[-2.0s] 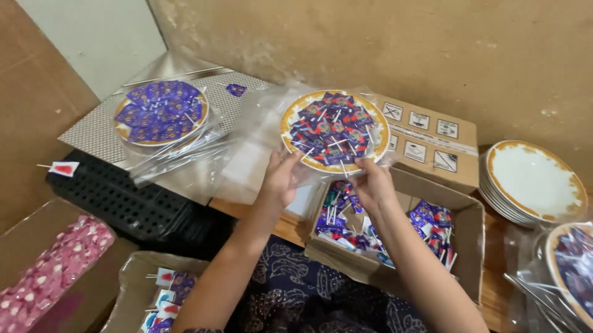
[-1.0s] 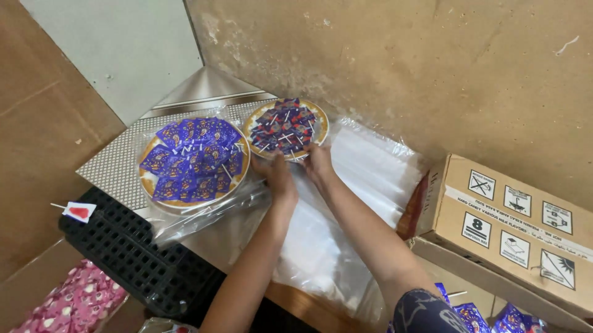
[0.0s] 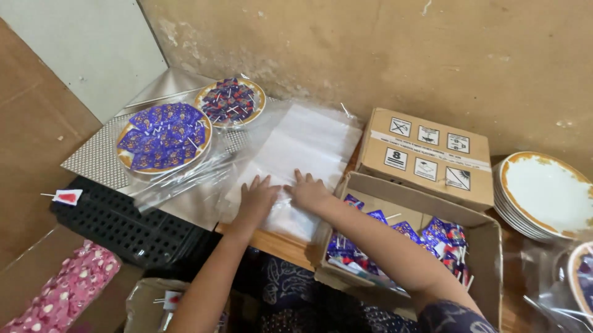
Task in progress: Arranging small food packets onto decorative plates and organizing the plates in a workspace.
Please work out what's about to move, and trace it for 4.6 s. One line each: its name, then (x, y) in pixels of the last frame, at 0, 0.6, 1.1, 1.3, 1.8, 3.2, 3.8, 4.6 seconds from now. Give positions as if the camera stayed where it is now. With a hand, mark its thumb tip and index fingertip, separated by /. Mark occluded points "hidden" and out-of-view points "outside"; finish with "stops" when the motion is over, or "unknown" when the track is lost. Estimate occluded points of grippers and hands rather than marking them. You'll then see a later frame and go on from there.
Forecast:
clear plastic bag: (295, 166) (371, 165) (407, 190) (402, 187) (378, 195) (404, 164) (386, 164) (386, 164)
white plate with gold rim: (549, 192) (549, 192) (549, 192) (549, 192) (549, 192) (549, 192) (495, 179) (506, 164)
left hand: (276, 194)/(282, 187) (327, 174)/(338, 158) (365, 223)/(379, 210) (349, 228)/(366, 211) (320, 227)/(336, 212) (377, 152)/(378, 136) (505, 167)/(476, 179) (472, 185)/(462, 174)
right hand: (291, 203)/(285, 187) (410, 133)/(399, 135) (467, 203)/(445, 186) (452, 201)/(439, 185) (418, 192)/(408, 180) (447, 144)/(458, 140) (517, 198)/(536, 200) (556, 175)/(564, 169)

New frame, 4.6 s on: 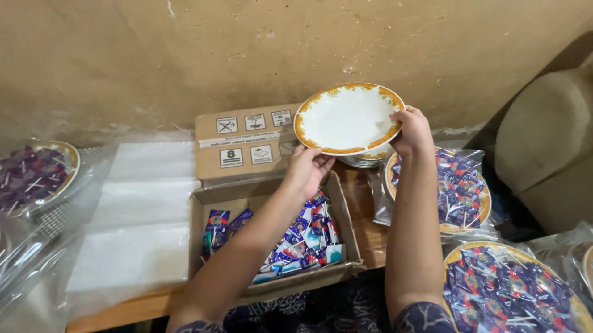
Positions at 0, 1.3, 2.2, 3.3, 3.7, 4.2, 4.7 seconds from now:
clear plastic bag: (248, 153) (257, 158) (257, 167) (259, 168) (258, 163) (256, 157) (241, 142)
white plate with gold rim: (349, 118) (272, 239) (266, 260) (268, 252) (269, 237) (274, 225) (277, 188)
left hand: (321, 149)/(315, 140) (220, 191)/(196, 175) (226, 192)/(222, 186) (225, 194)/(223, 189) (214, 193)/(224, 191) (225, 203)/(224, 189) (228, 200)/(223, 184)
right hand: (390, 115)/(397, 108) (308, 208)/(309, 192) (295, 216)/(288, 199) (304, 215)/(298, 194) (312, 209)/(309, 197) (319, 203)/(317, 193) (324, 180)/(327, 178)

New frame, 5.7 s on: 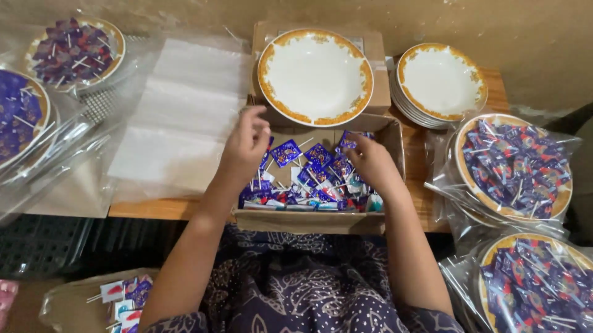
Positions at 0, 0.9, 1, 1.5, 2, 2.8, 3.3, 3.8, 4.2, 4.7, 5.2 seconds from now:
purple and red lollipop packet: hidden hidden hidden hidden (367, 154) (363, 133) (324, 89) (315, 63) stops
purple and red lollipop packet: hidden hidden hidden hidden hidden hidden hidden hidden (272, 171) (298, 111) (295, 69)
blue lollipop in white-backed packet: hidden (339, 145) (326, 157) (332, 143) stops
left hand: (267, 131)/(265, 111) (284, 160)/(285, 151) (278, 160)/(282, 143) (275, 186)/(278, 179) (296, 164)/(300, 158) (263, 189)/(268, 191) (224, 181)/(230, 180) (221, 184)/(227, 182) (238, 169)/(238, 170) (274, 122)/(272, 123) (278, 89)/(279, 87)
right hand: (344, 151)/(345, 137) (350, 166)/(352, 161) (358, 165)/(355, 156) (317, 172)/(312, 173) (390, 165)/(393, 165) (391, 145)/(391, 143) (346, 104)/(349, 102) (311, 90)/(312, 88) (307, 178)/(299, 178) (317, 186)/(315, 188) (313, 188)/(313, 189)

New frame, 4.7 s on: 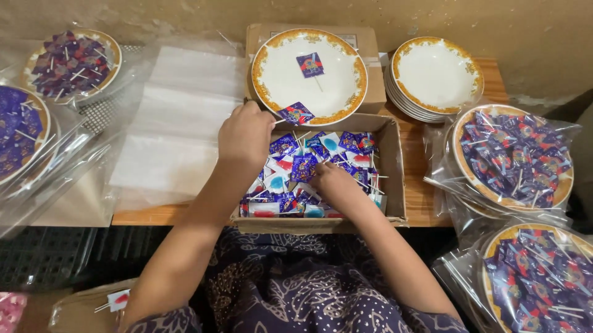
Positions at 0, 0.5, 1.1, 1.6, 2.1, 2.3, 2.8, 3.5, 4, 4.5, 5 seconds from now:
purple and red lollipop packet: (296, 114) (291, 72) (335, 109) (302, 66) (293, 68) stops
purple and red lollipop packet: hidden hidden hidden hidden hidden hidden (321, 194) (338, 105) (322, 65) (315, 63) (315, 63)
left hand: (271, 126)/(270, 126) (274, 92)/(275, 91) (308, 117)/(307, 119) (291, 83)/(287, 79) (285, 151)/(275, 154) (260, 190)/(259, 198) (257, 198)/(260, 201) (268, 191)/(271, 194) (266, 183)/(267, 186) (269, 178)/(270, 177) (271, 176)/(272, 176)
right hand: (318, 187)/(316, 189) (314, 189)/(315, 191) (311, 188)/(314, 190) (311, 191)/(315, 191) (311, 190)/(314, 192) (314, 192)/(316, 194) (323, 188)/(323, 186) (371, 112)/(372, 114) (344, 84)/(346, 85) (330, 148)/(330, 143) (376, 181)/(373, 179)

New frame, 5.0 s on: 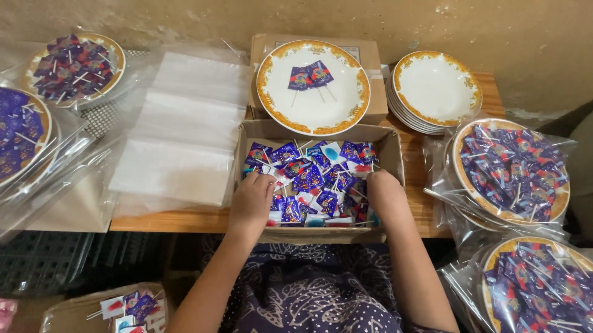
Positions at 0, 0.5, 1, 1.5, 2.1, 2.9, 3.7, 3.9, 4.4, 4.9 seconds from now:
purple and red lollipop packet: (296, 168) (298, 151) (302, 115) (307, 102) (291, 79) (294, 74) stops
purple and red lollipop packet: hidden hidden hidden hidden hidden (354, 186) (374, 121) (349, 117) (338, 87) (321, 76)
left hand: (274, 183)/(274, 183) (271, 163)/(273, 164) (279, 119)/(281, 118) (285, 112)/(285, 109) (274, 89)/(272, 90) (255, 181)/(257, 185) (269, 170)/(267, 172) (271, 167)/(269, 166) (264, 173)/(267, 172) (257, 178)/(262, 175)
right hand: (375, 190)/(373, 188) (371, 174)/(373, 172) (361, 181)/(361, 180) (360, 182)/(360, 179) (359, 182)/(359, 182) (360, 183)/(358, 181) (395, 145)/(395, 142) (380, 128)/(379, 126) (361, 103)/(362, 101) (331, 95)/(336, 91)

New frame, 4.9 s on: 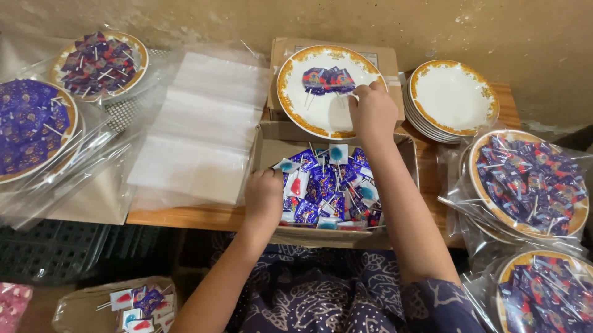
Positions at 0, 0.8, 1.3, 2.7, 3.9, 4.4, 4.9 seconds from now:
purple and red lollipop packet: hidden hidden hidden (314, 91) (312, 75) stops
purple and red lollipop packet: hidden hidden hidden (354, 171) (354, 171) (353, 174) (347, 125)
blue lollipop in white-backed packet: (286, 166) (299, 183) (330, 155) hidden hidden hidden hidden
left hand: (275, 180)/(280, 177) (279, 186)/(280, 187) (304, 160)/(305, 163) (301, 107)/(304, 106) (323, 209)/(333, 197) (298, 191)/(300, 165) (298, 170)/(300, 165)
right hand: (351, 100)/(357, 96) (364, 172)/(364, 176) (370, 184)/(370, 187) (368, 184)/(368, 187) (372, 181)/(370, 182) (369, 176)/(366, 176) (376, 135)/(374, 135)

